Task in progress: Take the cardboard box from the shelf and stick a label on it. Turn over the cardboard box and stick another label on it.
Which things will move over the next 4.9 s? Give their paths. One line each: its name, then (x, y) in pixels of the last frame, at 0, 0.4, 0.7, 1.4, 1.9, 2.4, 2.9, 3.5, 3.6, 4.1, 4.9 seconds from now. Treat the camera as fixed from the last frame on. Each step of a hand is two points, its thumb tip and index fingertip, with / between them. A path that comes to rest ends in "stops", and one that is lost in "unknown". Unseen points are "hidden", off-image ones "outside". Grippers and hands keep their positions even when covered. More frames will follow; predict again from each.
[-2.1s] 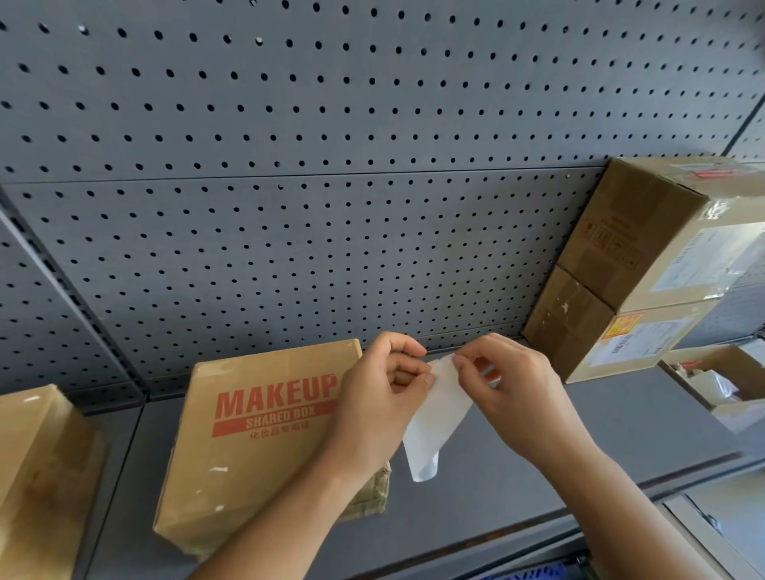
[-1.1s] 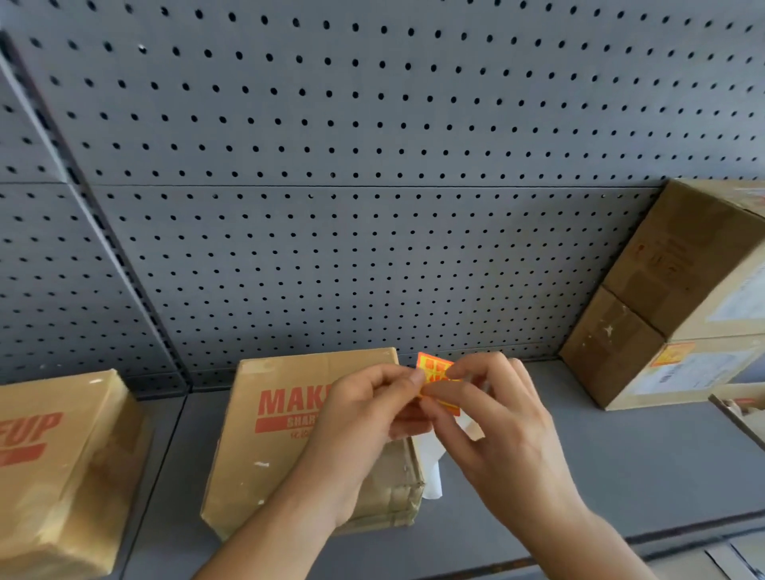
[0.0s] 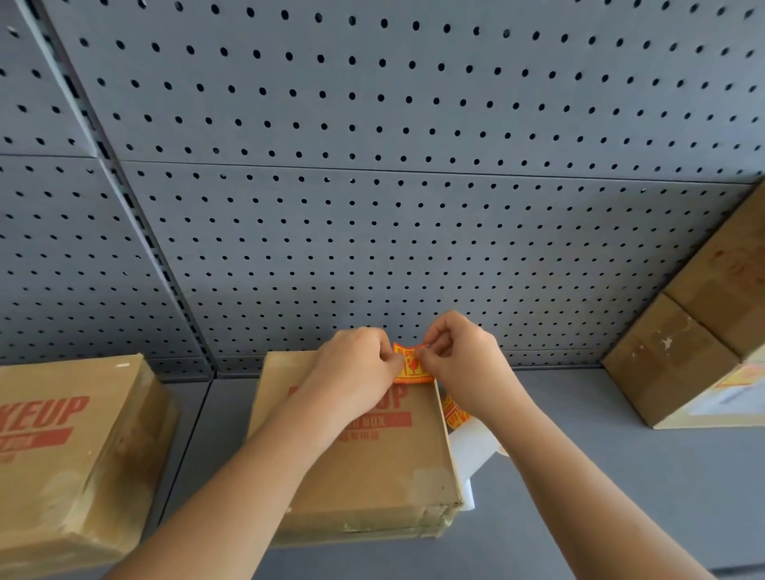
cardboard MAKEUP box: (356, 448) (356, 448) (356, 448) (356, 448) (356, 448) (356, 448) (346, 455) (348, 414) (345, 416) (343, 418) (357, 436)
yellow and red fragile label: (412, 364) (411, 367) (407, 365) (406, 365) (404, 367) (408, 367) (407, 369) (431, 410) (422, 430) (421, 434) hidden
left hand: (402, 349)/(391, 367) (398, 355)/(380, 367) (403, 349)/(385, 329) (412, 368)/(391, 341) (400, 354)/(392, 341) (355, 342)/(345, 307) (278, 429)/(273, 411) (299, 484)/(255, 391) (295, 490)/(259, 411) (261, 540)/(250, 478) (258, 401)/(298, 371)
right hand: (421, 349)/(427, 344) (419, 350)/(429, 340) (418, 346)/(420, 342) (424, 337)/(414, 360) (418, 337)/(409, 362) (500, 363)/(491, 355) (422, 434)/(415, 411) (429, 469)/(423, 408) (427, 477)/(423, 411) (471, 347)/(451, 333) (487, 528)/(437, 473)

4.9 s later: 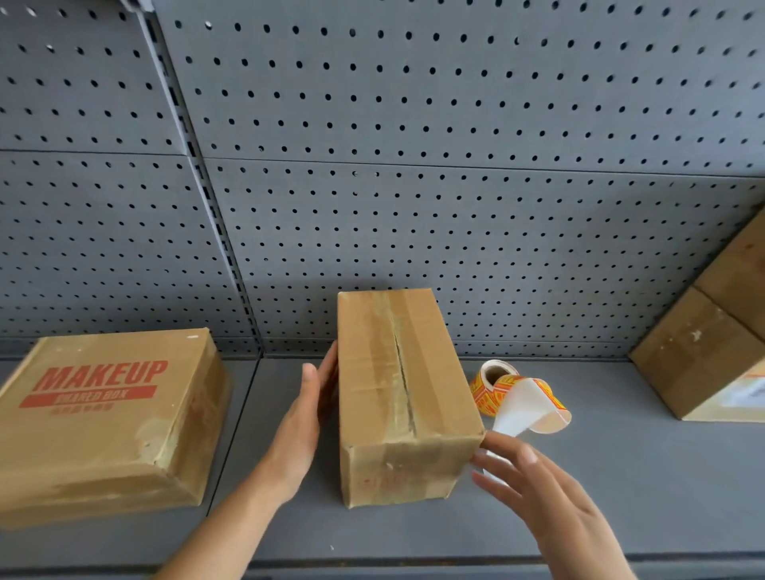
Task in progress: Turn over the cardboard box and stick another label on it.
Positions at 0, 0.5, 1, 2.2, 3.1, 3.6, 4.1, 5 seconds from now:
cardboard MAKEUP box: (400, 401) (401, 400) (395, 398) (401, 403) (390, 428) stops
roll of fragile labels with white backing strip: (507, 392) (507, 392) (507, 392) (507, 392) (507, 392) (566, 414) (605, 411) (564, 423)
left hand: (313, 367)/(345, 346) outside/(306, 518) (356, 520)/(304, 433) (339, 416)/(324, 376) (330, 371)/(319, 348) (496, 366)/(497, 365) (541, 385)/(532, 350) (534, 401)/(540, 361)
right hand: (524, 469)/(473, 435) (488, 316)/(461, 312) (479, 315)/(442, 315) (469, 398)/(461, 377) (569, 399)/(582, 381) (584, 405)/(556, 391) (589, 394)/(565, 364) (566, 377)/(558, 380)

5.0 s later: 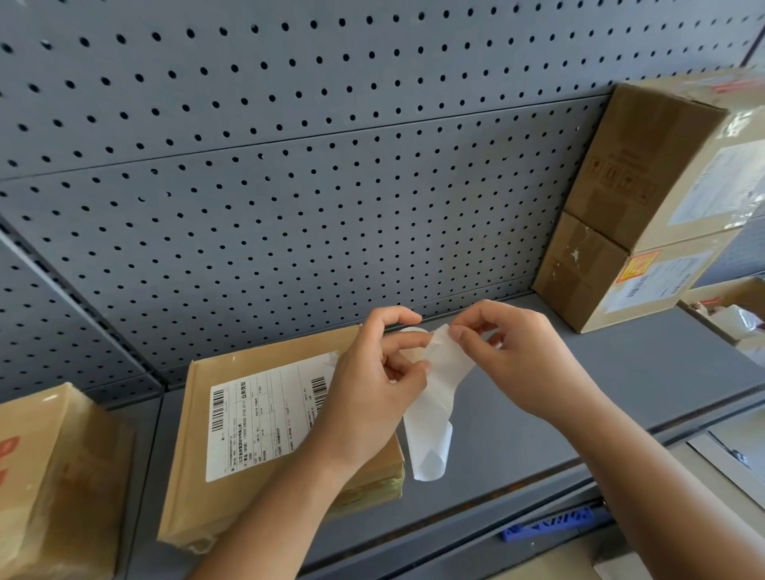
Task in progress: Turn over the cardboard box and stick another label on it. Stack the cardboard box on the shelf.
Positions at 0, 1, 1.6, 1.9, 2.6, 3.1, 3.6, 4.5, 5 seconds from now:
roll of fragile labels with white backing strip: (436, 380) (397, 401) stops
yellow and red fragile label: hidden (414, 342) (341, 360) (338, 343) (341, 342) (343, 345) (342, 347) (342, 346) (331, 348)
left hand: (426, 362)/(421, 321) (382, 328)/(416, 344) (321, 356)/(331, 359) (316, 333)/(319, 349) (328, 329)/(322, 341) (338, 331)/(313, 318) (327, 320)/(320, 336) (294, 319)/(301, 306) (200, 442)/(210, 448)
right hand: (455, 328)/(448, 334) (429, 342)/(429, 344) (363, 347)/(359, 323) (354, 329)/(357, 314) (356, 325)/(352, 318) (352, 328)/(362, 310) (351, 315)/(349, 340) (354, 320)/(347, 332) (330, 402)/(341, 375)

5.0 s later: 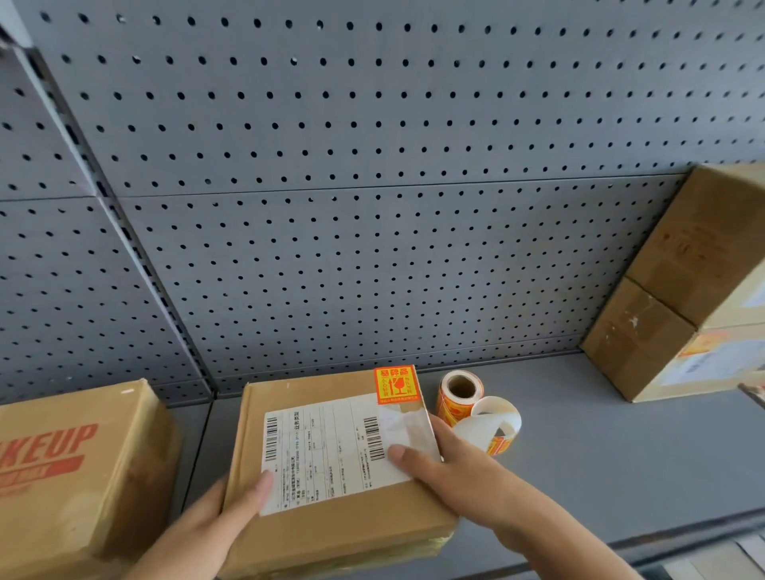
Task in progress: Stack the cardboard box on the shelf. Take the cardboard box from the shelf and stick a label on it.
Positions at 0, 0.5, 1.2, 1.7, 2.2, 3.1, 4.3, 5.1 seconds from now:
cardboard MAKEUP box: (337, 472) (421, 416) (663, 388) (644, 371) (620, 382) (571, 354) (575, 346) (575, 346)
yellow and red fragile label: (397, 384) (539, 338) outside (745, 319) (713, 349) (659, 352) (668, 352) (668, 352)
left hand: (281, 461)/(272, 465) (349, 431)/(330, 358) (616, 406)/(588, 350) (630, 411)/(569, 343) (608, 438)/(556, 360) (547, 407)/(518, 353) (368, 369)/(346, 354) outside
right hand: (391, 438)/(397, 411) (511, 434)/(520, 365) outside (740, 390)/(726, 332) (706, 408)/(697, 358) (628, 388)/(665, 372) (579, 311)/(569, 298) (277, 418)/(268, 405)

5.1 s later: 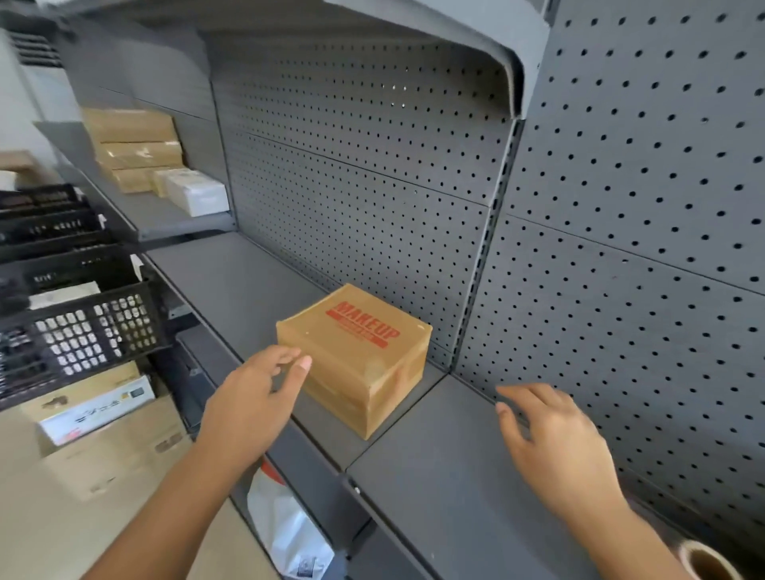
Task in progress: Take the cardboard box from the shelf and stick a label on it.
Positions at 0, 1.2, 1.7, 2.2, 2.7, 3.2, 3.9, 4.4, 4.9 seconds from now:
cardboard MAKEUP box: (356, 353) (356, 352) (455, 388) (537, 461) (547, 451) stops
roll of fragile labels with white backing strip: (708, 564) (708, 564) (708, 564) (708, 564) (708, 564) outside (718, 569) (694, 542) (702, 553)
left hand: (305, 356)/(305, 351) (318, 311)/(323, 317) (414, 338)/(420, 342) (491, 410)/(488, 412) (493, 400)/(477, 372) (602, 470)/(617, 462) (719, 523)/(726, 549) (674, 527)/(697, 500) (679, 563)/(719, 522)
right hand: (503, 413)/(501, 399) (392, 346)/(392, 350) (510, 400)/(504, 398) (612, 477)/(608, 475) (702, 551)/(701, 528) outside outside outside/(738, 570) outside/(726, 570)

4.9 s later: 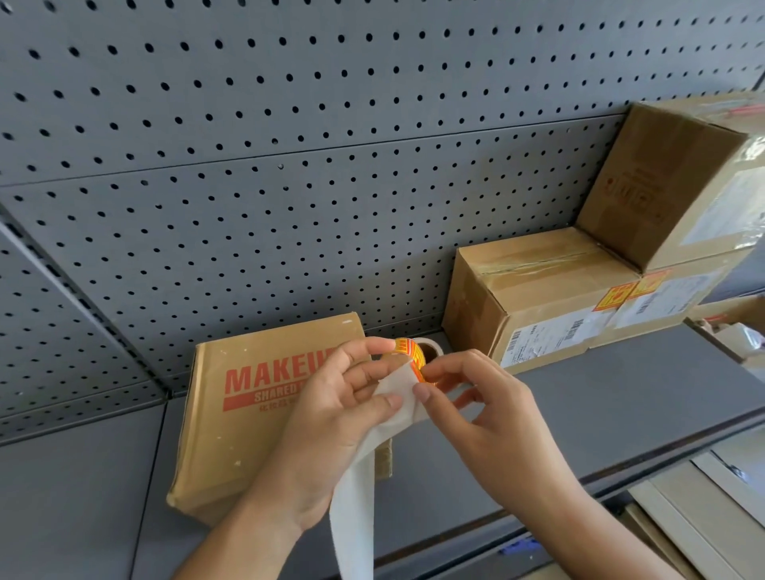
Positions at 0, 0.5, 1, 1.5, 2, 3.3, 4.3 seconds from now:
roll of fragile labels with white backing strip: (404, 377) (418, 381) (421, 382) (434, 354) stops
yellow and red fragile label: hidden (447, 383) (524, 336) (389, 361) (330, 355) (334, 326) (337, 329)
left hand: (399, 400)/(398, 349) (406, 406)/(412, 361) (431, 410)/(439, 378) (366, 355)/(403, 368) (322, 354)/(336, 350) (327, 318)/(309, 336) (317, 310)/(320, 327)
right hand: (420, 390)/(417, 378) (456, 375)/(449, 389) (549, 324)/(542, 332) (400, 388)/(394, 381) (354, 340)/(350, 315) (353, 315)/(347, 308) (358, 304)/(346, 330)

